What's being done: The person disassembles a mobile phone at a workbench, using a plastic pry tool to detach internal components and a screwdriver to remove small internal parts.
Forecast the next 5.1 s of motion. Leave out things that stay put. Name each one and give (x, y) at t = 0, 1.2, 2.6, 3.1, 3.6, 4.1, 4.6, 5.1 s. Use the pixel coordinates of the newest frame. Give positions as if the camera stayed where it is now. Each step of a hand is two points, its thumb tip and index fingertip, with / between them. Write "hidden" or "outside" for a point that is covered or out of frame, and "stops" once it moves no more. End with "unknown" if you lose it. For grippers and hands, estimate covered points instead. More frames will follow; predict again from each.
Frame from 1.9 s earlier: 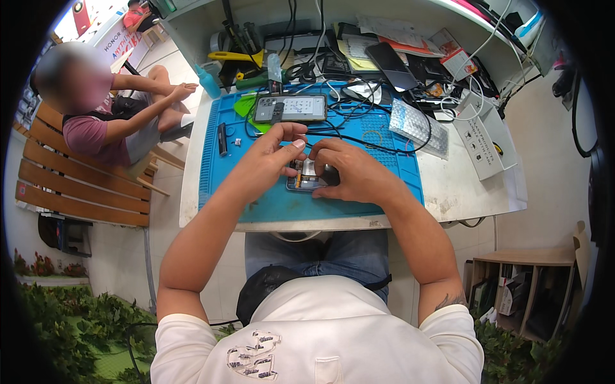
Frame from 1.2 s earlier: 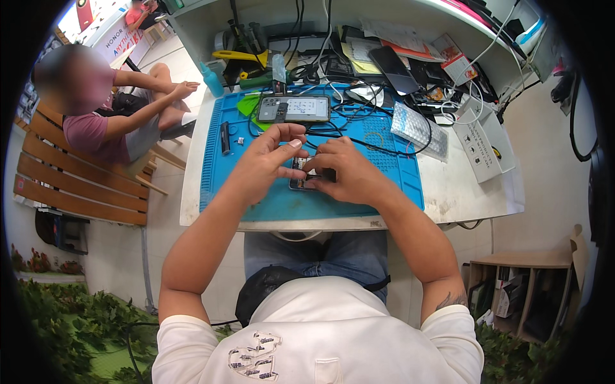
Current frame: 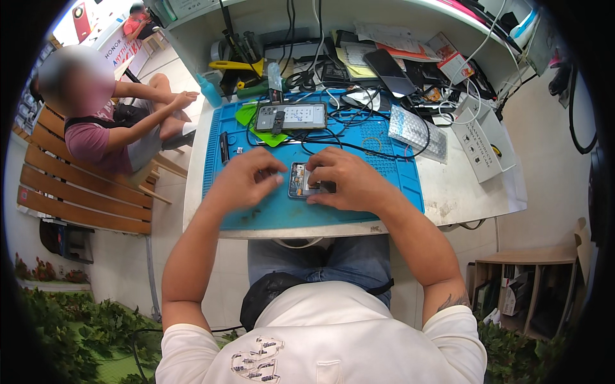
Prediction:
black and green screwdriver: hidden (258, 157) (279, 156) (286, 156) (285, 159) (286, 161) (261, 153) (268, 156)
left hand: (280, 180)/(282, 170) (263, 164)/(262, 142) (289, 169)/(281, 131) (295, 171)/(293, 135) (293, 171)/(299, 134) (295, 176)/(300, 128) (284, 163)/(256, 118) (291, 170)/(268, 124)

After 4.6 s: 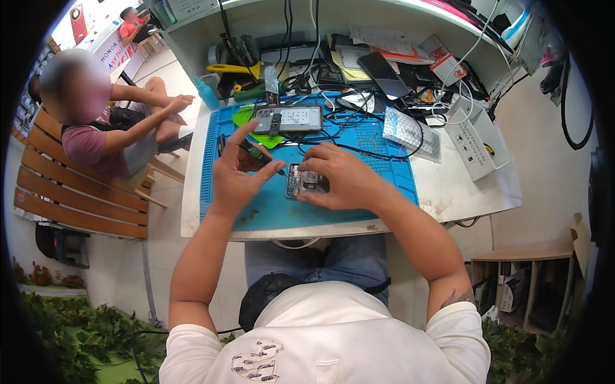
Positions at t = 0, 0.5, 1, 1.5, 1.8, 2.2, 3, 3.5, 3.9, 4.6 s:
opened smartphone with exposed internals: (319, 182) (319, 182) (319, 182) (319, 182) (319, 182) (319, 182) (319, 182) (323, 182) (325, 187) (324, 196)
black and green screwdriver: (259, 155) (266, 158) (283, 167) (282, 162) (268, 159) (253, 152) (223, 144) (258, 166) (253, 160) (252, 155)
left hand: (282, 164)/(254, 120) (289, 171)/(266, 126) (296, 182)/(296, 142) (290, 175)/(299, 135) (286, 171)/(274, 125) (271, 154)/(241, 117) (233, 137)/(194, 116) (256, 183)/(263, 148) (260, 171)/(261, 142) (258, 145)/(258, 125)
right hand: (305, 201)/(302, 172) (307, 201)/(302, 183) (306, 200)/(301, 183) (307, 200)/(302, 183) (306, 201)/(302, 182) (297, 187)/(300, 171) (310, 134)/(308, 125) (330, 206)/(323, 166) (341, 203)/(321, 169) (333, 210)/(304, 201)

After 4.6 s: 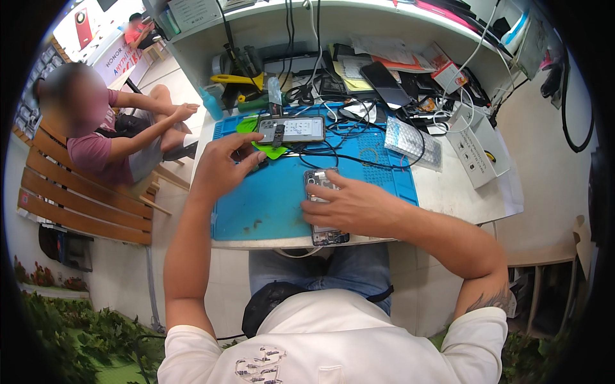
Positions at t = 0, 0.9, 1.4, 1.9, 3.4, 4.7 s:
black and green screwdriver: (256, 166) (245, 174) stops
left hand: (261, 156)/(261, 137) (221, 91)/(221, 84) (283, 140)/(284, 108) (283, 152)/(294, 112) (279, 161)/(282, 157) (274, 167)/(271, 156)
right hand: (335, 220)/(307, 212) (343, 245)/(351, 195) (320, 242)/(347, 187) (318, 243)/(345, 190) (319, 244)/(347, 190) (332, 237)/(354, 197)

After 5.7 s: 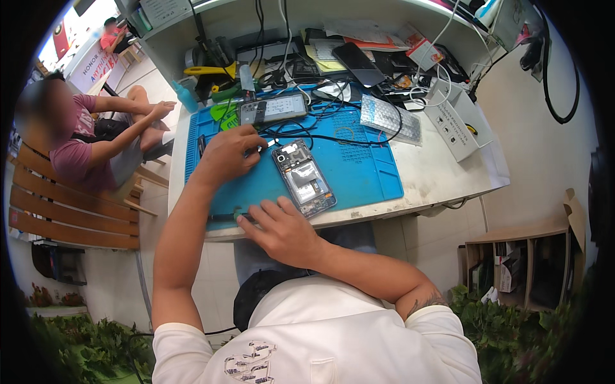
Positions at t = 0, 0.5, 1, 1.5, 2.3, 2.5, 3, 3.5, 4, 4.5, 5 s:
black and green screwdriver: (234, 217) (236, 214) (221, 229) (349, 94) (310, 115) stops
metal tweezers: (259, 148) (238, 147) (209, 125) (204, 123) (257, 191) (277, 207) (287, 212) (282, 202) (284, 194) hidden hidden
left hand: (253, 154)/(263, 144) (227, 158)/(236, 145) (213, 131)/(217, 116) (205, 120)/(205, 116) (257, 196)/(256, 187) (283, 211)/(283, 201) (289, 215)/(292, 206) (288, 212)/(292, 198) (284, 206)/(290, 197) (291, 208)/(294, 205) (295, 210)/(295, 205)
right hand: (255, 235)/(244, 219) (248, 229)/(251, 224) (232, 241)/(233, 228) (346, 99)/(356, 101) (324, 217)/(329, 191) (322, 215)/(327, 193) (317, 200)/(326, 190) (317, 200)/(327, 189) (301, 220)/(324, 183) stops

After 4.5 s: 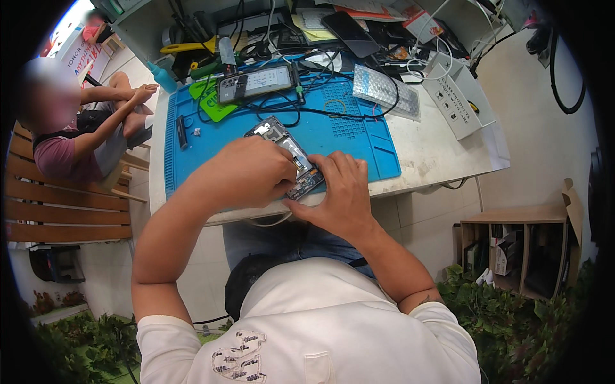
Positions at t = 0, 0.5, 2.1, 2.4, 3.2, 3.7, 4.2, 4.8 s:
metal tweezers: hidden hidden (293, 183) (281, 179) (290, 179) (291, 179) (295, 179) (293, 172)
left hand: (278, 189)/(282, 185) (283, 190)/(283, 185) (280, 196)/(283, 188) (281, 187)/(282, 176) (285, 180)/(291, 173) (288, 177)/(291, 171) (287, 181)/(296, 173) (289, 172)/(292, 167)
right hand: (291, 203)/(313, 161) (290, 204)/(312, 161) (321, 184)/(317, 174) (319, 183)/(315, 171) stops

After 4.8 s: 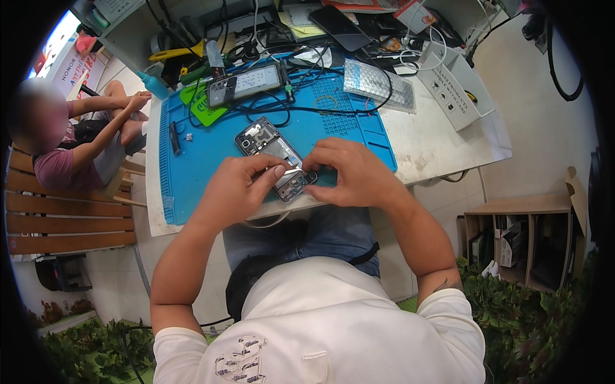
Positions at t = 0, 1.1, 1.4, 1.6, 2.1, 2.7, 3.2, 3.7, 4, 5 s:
metal tweezers: (285, 173) (261, 190) (263, 192) (266, 190) (262, 188) (260, 185) (198, 154) (177, 144) stops
small blue circuit board: (296, 184) (296, 184) (296, 184) (296, 184) (292, 185) (291, 184) (294, 179) (287, 175) (293, 173) (297, 173)
left hand: (282, 172)/(285, 167) (272, 188)/(270, 184) (272, 190)/(271, 185) (273, 193)/(271, 187) (268, 190)/(270, 184) (267, 183)/(268, 179) (207, 150)/(202, 141) (272, 174)/(275, 164) (268, 168)/(275, 159) (273, 167)/(277, 159)
right hand: (312, 179)/(310, 171) (313, 173)/(311, 168) (314, 174)/(310, 168) (314, 174)/(309, 169) (307, 180)/(308, 172) (306, 189)/(306, 179) (309, 193)/(306, 189) (297, 190)/(295, 180) (289, 184)/(292, 160) (292, 185)/(296, 167)

